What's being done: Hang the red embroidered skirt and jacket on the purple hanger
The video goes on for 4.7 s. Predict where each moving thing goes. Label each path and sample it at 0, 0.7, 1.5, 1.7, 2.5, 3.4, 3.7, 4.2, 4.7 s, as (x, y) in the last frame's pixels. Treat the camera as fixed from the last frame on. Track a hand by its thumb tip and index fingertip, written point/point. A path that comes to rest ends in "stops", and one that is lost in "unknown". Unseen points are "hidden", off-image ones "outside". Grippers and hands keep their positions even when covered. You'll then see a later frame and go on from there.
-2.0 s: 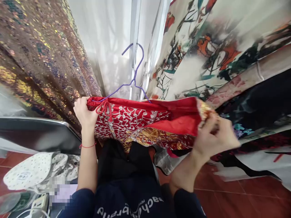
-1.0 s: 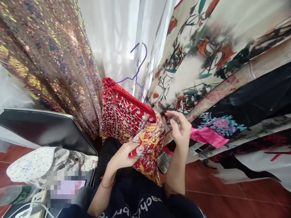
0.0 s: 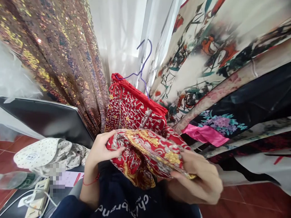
red and gold embroidered jacket: (145, 154) (121, 140) (134, 122) (132, 120) (63, 103) (50, 117) (47, 121) (45, 118) (45, 118)
red embroidered skirt: (133, 110) (133, 110) (133, 110) (133, 110) (133, 110) (133, 110) (133, 110) (123, 112) (131, 106)
left hand: (123, 147)/(120, 139) (91, 122)/(96, 112) (118, 111)/(128, 105) (116, 134)/(124, 128) (24, 77)/(35, 78) (32, 124)/(33, 106) (63, 109)/(61, 96) (93, 96)/(98, 87) (110, 89)/(108, 90)
right hand: (166, 172)/(182, 182) (143, 137)/(143, 139) (149, 118)/(147, 116) (147, 121)/(145, 117) (90, 109)/(80, 108) (71, 139)/(68, 140) (73, 137)/(68, 135) (116, 101)/(119, 98) (125, 104)/(124, 108)

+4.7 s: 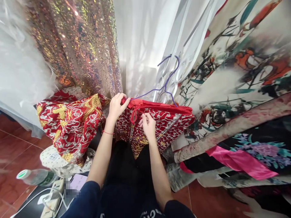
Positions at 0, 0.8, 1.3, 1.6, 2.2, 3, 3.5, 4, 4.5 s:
red embroidered skirt: (155, 123) (155, 123) (157, 123) (158, 124) (161, 123) (164, 126) (163, 126) (162, 125) (162, 123)
left hand: (129, 98)/(127, 100) (133, 104)/(128, 105) (135, 115)/(127, 107) (133, 117)/(128, 108) (135, 115)/(130, 108) (143, 116)/(140, 114) (143, 110)/(138, 116) stops
right hand: (143, 114)/(141, 118) (153, 134)/(152, 139) (138, 119)/(138, 119) (141, 121)/(140, 125) (145, 130)/(145, 132) (139, 117)/(139, 118) (139, 116)/(137, 121) (137, 129)/(136, 135) (149, 129)/(147, 132)

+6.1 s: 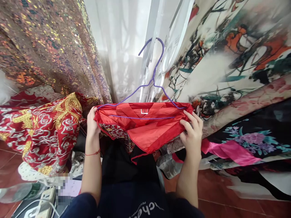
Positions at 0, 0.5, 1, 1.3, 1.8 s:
red embroidered skirt: (143, 126) (145, 133) (146, 149) (143, 147) (141, 146)
purple wire hanger: (152, 83) (146, 81) stops
left hand: (97, 106)/(97, 112) (109, 122)/(108, 124) (109, 130)/(104, 138) (126, 146)/(123, 136) (135, 141)/(133, 129)
right hand: (184, 128)/(177, 123) (180, 131)/(175, 129) (175, 142)/(174, 142) (171, 141)/(172, 143) (162, 146)/(163, 150)

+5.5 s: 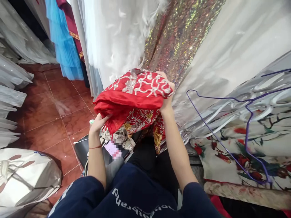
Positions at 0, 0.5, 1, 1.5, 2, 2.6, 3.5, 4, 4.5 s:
red embroidered skirt: (134, 100) (187, 119) (191, 133) (201, 140) (205, 147) (210, 145) (199, 143) (195, 139) (202, 132)
purple wire hanger: (248, 103) (248, 103) (248, 103) (248, 103) (248, 103) (252, 100) (261, 98) (259, 101) (263, 101)
left hand: (113, 115)/(111, 113) (164, 104)/(165, 104) (183, 105)/(180, 107) (201, 111)/(204, 106) (203, 123)/(197, 121) (204, 127)/(197, 126) (175, 122)/(169, 115) (166, 102)/(166, 104) unknown
right hand: (154, 83)/(148, 76) (213, 134)/(217, 118) (209, 161)/(205, 157) (229, 172)/(225, 172) (253, 178)/(245, 177) (285, 165)/(271, 158) (242, 136)/(244, 144) (244, 135)/(242, 127) (250, 137)/(246, 129)

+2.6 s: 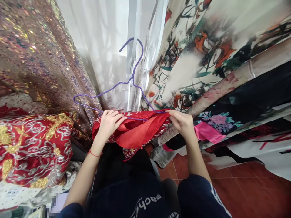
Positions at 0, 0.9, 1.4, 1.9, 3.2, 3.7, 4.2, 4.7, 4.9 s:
red embroidered skirt: (136, 131) (131, 133) (128, 131) (127, 125) (127, 124) (132, 129) (128, 128) stops
left hand: (126, 118)/(123, 119) (108, 126)/(99, 122) (87, 111)/(89, 112) unknown
right hand: (170, 116)/(164, 115) (146, 112)/(150, 117) (147, 110)/(144, 103) (150, 109)/(147, 102) (143, 121)/(135, 113) (112, 109)/(113, 111) (99, 99)/(102, 96) (103, 97)/(103, 99) (100, 90)/(100, 89)

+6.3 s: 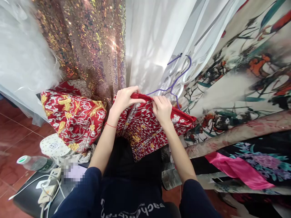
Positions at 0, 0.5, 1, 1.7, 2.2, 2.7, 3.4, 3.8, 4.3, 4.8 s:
red embroidered skirt: (148, 125) (149, 123) (157, 122) (158, 123) (158, 124) (159, 123) (159, 122) (156, 122) stops
left hand: (145, 98)/(136, 97) (148, 96)/(140, 94) (149, 97)/(137, 100) (151, 102)/(139, 105) (152, 103)/(138, 106) (152, 103)/(138, 106) (140, 102)/(136, 99) (126, 132)/(124, 131) (129, 130)/(128, 133) (130, 135)/(128, 139)
right hand: (153, 100)/(150, 100) (153, 101)/(149, 101) (135, 122)/(135, 122) (129, 122)/(128, 125) (131, 125)/(132, 127) (132, 126)/(132, 127) (129, 129)/(128, 131) (127, 128)/(127, 129) (131, 120)/(130, 121) (136, 113)/(135, 115)

